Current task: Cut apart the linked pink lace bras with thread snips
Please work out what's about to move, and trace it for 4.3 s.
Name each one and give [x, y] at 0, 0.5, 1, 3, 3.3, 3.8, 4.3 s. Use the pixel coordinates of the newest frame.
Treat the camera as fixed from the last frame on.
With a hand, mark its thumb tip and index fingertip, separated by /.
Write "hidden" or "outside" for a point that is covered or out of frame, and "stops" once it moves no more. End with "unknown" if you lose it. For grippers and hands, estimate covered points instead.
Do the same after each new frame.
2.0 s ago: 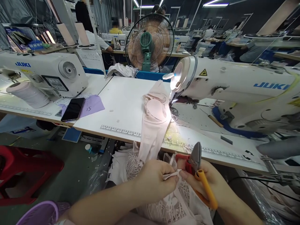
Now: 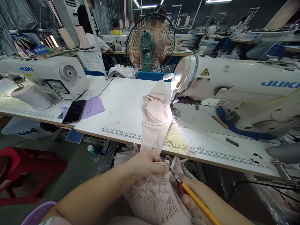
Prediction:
red and yellow handled scissors: hidden [185, 181] [188, 183] [182, 188] [181, 189] [183, 189] [172, 171]
pink lace bra: [156, 197] [155, 196] [161, 193] [163, 195] [164, 196] [162, 196] [159, 190]
left hand: [173, 173]/[156, 171] [171, 172]/[152, 170] [167, 174]/[155, 176] [167, 180]/[159, 184] [169, 180]/[158, 184] [168, 180]/[156, 183] [176, 168]/[164, 170]

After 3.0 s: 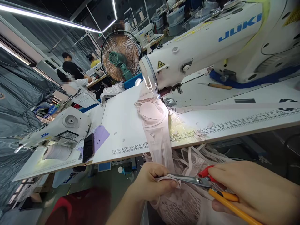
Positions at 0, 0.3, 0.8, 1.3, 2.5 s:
red and yellow handled scissors: [209, 185] [210, 186] [210, 185] [185, 171] [192, 179]
pink lace bra: [183, 203] [183, 204] [182, 205] [173, 200] [173, 210]
left hand: [179, 186]/[177, 191] [180, 185]/[176, 191] [179, 185]/[174, 191] [178, 171]/[176, 174] [171, 180]/[163, 173]
right hand: [203, 198]/[219, 194] [206, 202]/[223, 198] [210, 195]/[223, 197] [173, 179]/[181, 178] [175, 186]/[188, 188]

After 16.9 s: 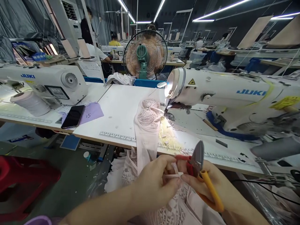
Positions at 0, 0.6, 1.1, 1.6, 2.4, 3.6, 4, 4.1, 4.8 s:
red and yellow handled scissors: [199, 170] [189, 170] [187, 172] [184, 144] stops
pink lace bra: [178, 206] [170, 205] [161, 200] [150, 189] [150, 190] [144, 206] [147, 202] [147, 201] [152, 195]
left hand: [178, 183]/[179, 164] [168, 178]/[161, 185] [171, 174]/[165, 179] [152, 160]/[147, 162] [128, 165]/[132, 169] [122, 207]/[122, 213] unknown
right hand: [179, 178]/[191, 182] [170, 175]/[174, 175] [168, 164]/[176, 172] [186, 144]/[190, 150] [160, 192]/[160, 196] unknown

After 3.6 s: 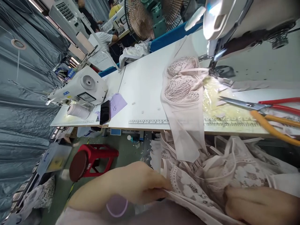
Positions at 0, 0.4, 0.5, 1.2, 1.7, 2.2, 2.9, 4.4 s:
pink lace bra: [195, 200] [198, 196] [198, 196] [204, 190] [200, 191] [203, 192] [197, 190] [259, 210]

